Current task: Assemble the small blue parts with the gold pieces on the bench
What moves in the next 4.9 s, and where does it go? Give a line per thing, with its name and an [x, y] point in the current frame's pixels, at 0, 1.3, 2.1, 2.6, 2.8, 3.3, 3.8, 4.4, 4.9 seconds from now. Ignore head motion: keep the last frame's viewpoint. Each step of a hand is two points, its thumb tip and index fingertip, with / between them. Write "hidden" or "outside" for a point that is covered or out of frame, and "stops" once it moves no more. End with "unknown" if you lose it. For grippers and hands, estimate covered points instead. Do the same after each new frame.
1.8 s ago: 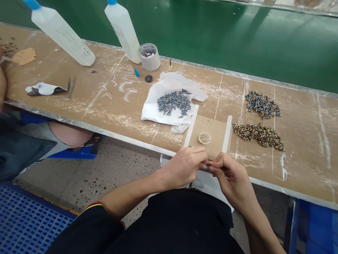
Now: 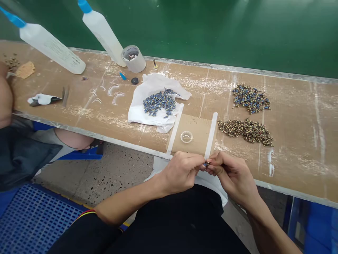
small gold piece: [207, 164] [203, 163] [198, 165] [197, 159] [200, 162] [207, 172] [209, 168] [247, 129] [199, 148]
small blue part: [205, 164] [200, 163] [196, 160] [193, 159] [197, 162] [204, 171] [203, 168] hidden hidden
left hand: [198, 166]/[198, 177] [194, 163]/[195, 172] [185, 165]/[190, 172] [187, 158]/[189, 158] [190, 160]/[199, 154] [199, 168]/[210, 160] [201, 173]/[208, 165] [156, 112]/[161, 112] [192, 150]/[195, 159]
right hand: [210, 165]/[215, 173] [204, 165]/[203, 165] [199, 167]/[204, 176] [201, 158]/[196, 156] [205, 161]/[198, 163] [209, 175]/[210, 169] [210, 174]/[210, 171] [246, 128]/[247, 127] [202, 153]/[203, 149]

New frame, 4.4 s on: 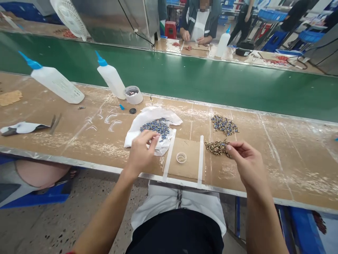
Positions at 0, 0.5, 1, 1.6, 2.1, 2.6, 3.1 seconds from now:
small gold piece: [228, 146] [197, 163] [195, 167] [195, 171] [198, 172] [196, 175] [203, 179]
small blue part: hidden [194, 164] [193, 170] [193, 172] [195, 172] [193, 175] [200, 179]
left hand: [158, 137]/[161, 137] [192, 164]/[195, 173] [189, 170]/[188, 181] [188, 174]/[186, 184] [194, 172]/[192, 185] [194, 174]/[192, 189] [197, 178]/[193, 190]
right hand: [227, 146]/[228, 145] [200, 167]/[200, 164] [198, 169]/[199, 176] [197, 171]/[200, 179] [201, 173]/[198, 173] [200, 175]/[201, 182] [205, 181]/[206, 186]

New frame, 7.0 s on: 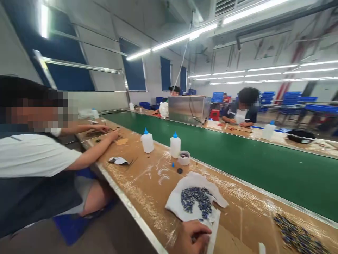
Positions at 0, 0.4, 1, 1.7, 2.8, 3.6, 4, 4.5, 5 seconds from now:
small blue part: hidden hidden [225, 253] hidden outside outside outside outside outside
left hand: [210, 237]/[210, 234] [223, 249]/[222, 240] outside outside outside outside outside outside outside

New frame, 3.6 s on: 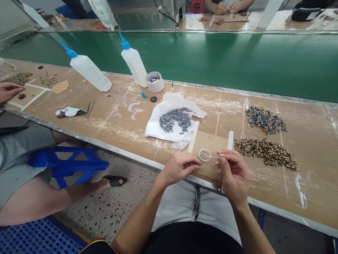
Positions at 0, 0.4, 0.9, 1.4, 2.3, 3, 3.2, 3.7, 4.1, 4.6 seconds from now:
small blue part: [200, 166] [199, 164] [199, 163] [196, 159] [223, 177] [223, 178] [221, 181] [221, 179] stops
left hand: [199, 167]/[202, 166] [197, 163]/[200, 164] [197, 163]/[199, 163] [194, 160]/[197, 160] [219, 178]/[221, 179] [222, 179]/[221, 182] [220, 179]/[220, 184] [218, 178]/[219, 184] [222, 178]/[223, 179] [221, 177]/[221, 181]
right hand: [221, 160]/[219, 159] [240, 158]/[239, 151] [265, 163]/[262, 156] [275, 152]/[272, 149] [229, 181]/[228, 176] [227, 182]/[226, 184] [227, 182]/[228, 189] [225, 181]/[226, 189] [230, 181]/[227, 179] [229, 182]/[226, 181]

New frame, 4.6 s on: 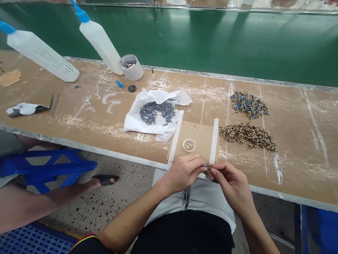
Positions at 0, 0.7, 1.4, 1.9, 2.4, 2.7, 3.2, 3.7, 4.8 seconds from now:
small blue part: [206, 168] [206, 169] [206, 168] [212, 162] hidden hidden hidden hidden hidden
small gold piece: [209, 167] [208, 168] [209, 170] [216, 163] hidden hidden hidden hidden hidden
small blue part: hidden hidden hidden hidden hidden hidden hidden [152, 115] [182, 161]
left hand: [205, 167]/[204, 171] [201, 167]/[202, 174] [205, 167]/[202, 173] [198, 167]/[200, 171] [155, 143]/[158, 146] [158, 123]/[159, 118] [166, 121]/[165, 120] [150, 117]/[155, 117] [179, 163]/[186, 160]
right hand: [212, 171]/[210, 171] [209, 170]/[210, 177] [215, 172]/[205, 167] [222, 166]/[216, 160] [266, 129]/[266, 123] [284, 170]/[286, 162] unknown

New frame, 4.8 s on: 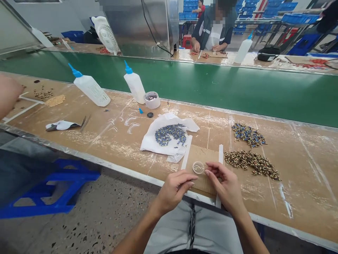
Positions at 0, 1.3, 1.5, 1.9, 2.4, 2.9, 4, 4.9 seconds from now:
thin wooden toothpick: [203, 169] [206, 160] [210, 162] [209, 179] [205, 180] [204, 180] hidden hidden
small blue part: [194, 181] [197, 176] [195, 177] [200, 182] [199, 182] [199, 182] [199, 182] [212, 187]
left hand: [192, 183]/[198, 181] [196, 179]/[195, 176] [196, 179]/[195, 177] [199, 184]/[200, 185] [200, 185]/[200, 186] [200, 185]/[200, 188] [198, 182]/[199, 183] [209, 189]/[213, 189]
right hand: [208, 171]/[205, 166] [210, 156]/[207, 159] [217, 159]/[213, 161] [218, 177]/[215, 176] [212, 180]/[209, 179] [212, 180]/[209, 180] [259, 176]/[254, 169] [225, 187]/[221, 183]

